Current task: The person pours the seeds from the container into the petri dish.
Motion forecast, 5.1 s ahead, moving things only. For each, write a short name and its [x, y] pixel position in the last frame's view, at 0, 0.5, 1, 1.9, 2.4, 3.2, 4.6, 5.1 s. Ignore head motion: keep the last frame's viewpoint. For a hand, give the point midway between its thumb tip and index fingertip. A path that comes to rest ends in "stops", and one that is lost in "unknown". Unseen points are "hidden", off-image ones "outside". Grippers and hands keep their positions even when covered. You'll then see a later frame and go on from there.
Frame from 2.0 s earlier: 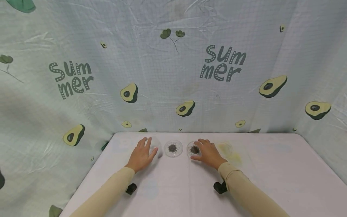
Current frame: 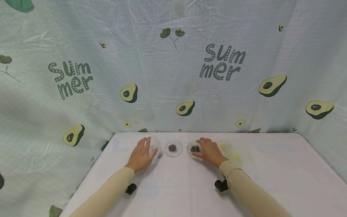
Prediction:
right hand: [192, 148] [197, 147] [201, 146] [206, 146] [208, 146] unknown

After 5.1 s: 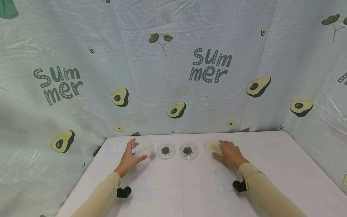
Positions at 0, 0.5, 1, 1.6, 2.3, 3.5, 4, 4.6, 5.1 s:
clear plastic container: [143, 149] [145, 145] [150, 142] [157, 140] [167, 140] [180, 138] [184, 138] [188, 138] [192, 137]
left hand: [139, 147] [141, 143] [146, 140] [153, 139] [163, 138] [175, 136] [180, 136] [184, 136] [188, 135]

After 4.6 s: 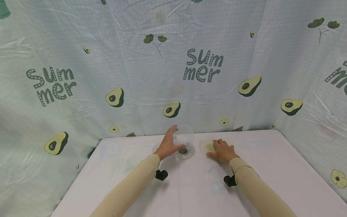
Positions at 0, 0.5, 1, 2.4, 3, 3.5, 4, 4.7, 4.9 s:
clear plastic container: [183, 137] [187, 137] [191, 137] [199, 138] [200, 139] [202, 138] stops
left hand: [179, 135] [183, 134] [188, 135] [198, 136] [199, 136] [201, 136] [201, 136] [204, 137] [205, 138]

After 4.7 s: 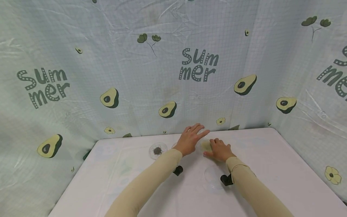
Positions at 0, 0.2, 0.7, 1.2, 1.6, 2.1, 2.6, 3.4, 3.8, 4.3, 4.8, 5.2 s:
clear plastic container: [200, 139] [200, 139] [201, 139] [200, 138] [197, 136] [190, 135] [186, 137] [177, 140] [171, 140] [163, 141] [157, 143] [154, 144]
left hand: [200, 137] [201, 138] [203, 137] [201, 137] [197, 134] [191, 133] [186, 135] [175, 139] [167, 139] [161, 140] [154, 142] [149, 143]
right hand: [205, 147] [205, 147] [205, 147] [205, 146] [205, 145] [205, 143] [207, 145] [207, 150] [206, 150] [206, 152] [205, 153] [207, 155]

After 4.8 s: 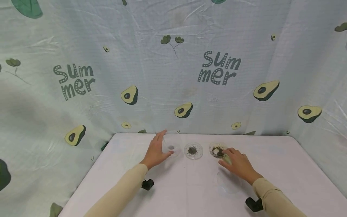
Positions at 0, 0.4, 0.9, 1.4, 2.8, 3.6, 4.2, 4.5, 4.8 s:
clear plastic container: [171, 142] [168, 143] [163, 145] [158, 147] [153, 151] stops
clear petri dish lid: [227, 179] [227, 179] [227, 179] [227, 179] [228, 174] [226, 163] [224, 157] [222, 154] [221, 152]
left hand: [168, 141] [164, 142] [159, 144] [154, 145] [148, 148] [149, 145] [154, 144] stops
right hand: [218, 157] [220, 159] [221, 162] [220, 167] [220, 173] [219, 161] [217, 155] [216, 153] [215, 152]

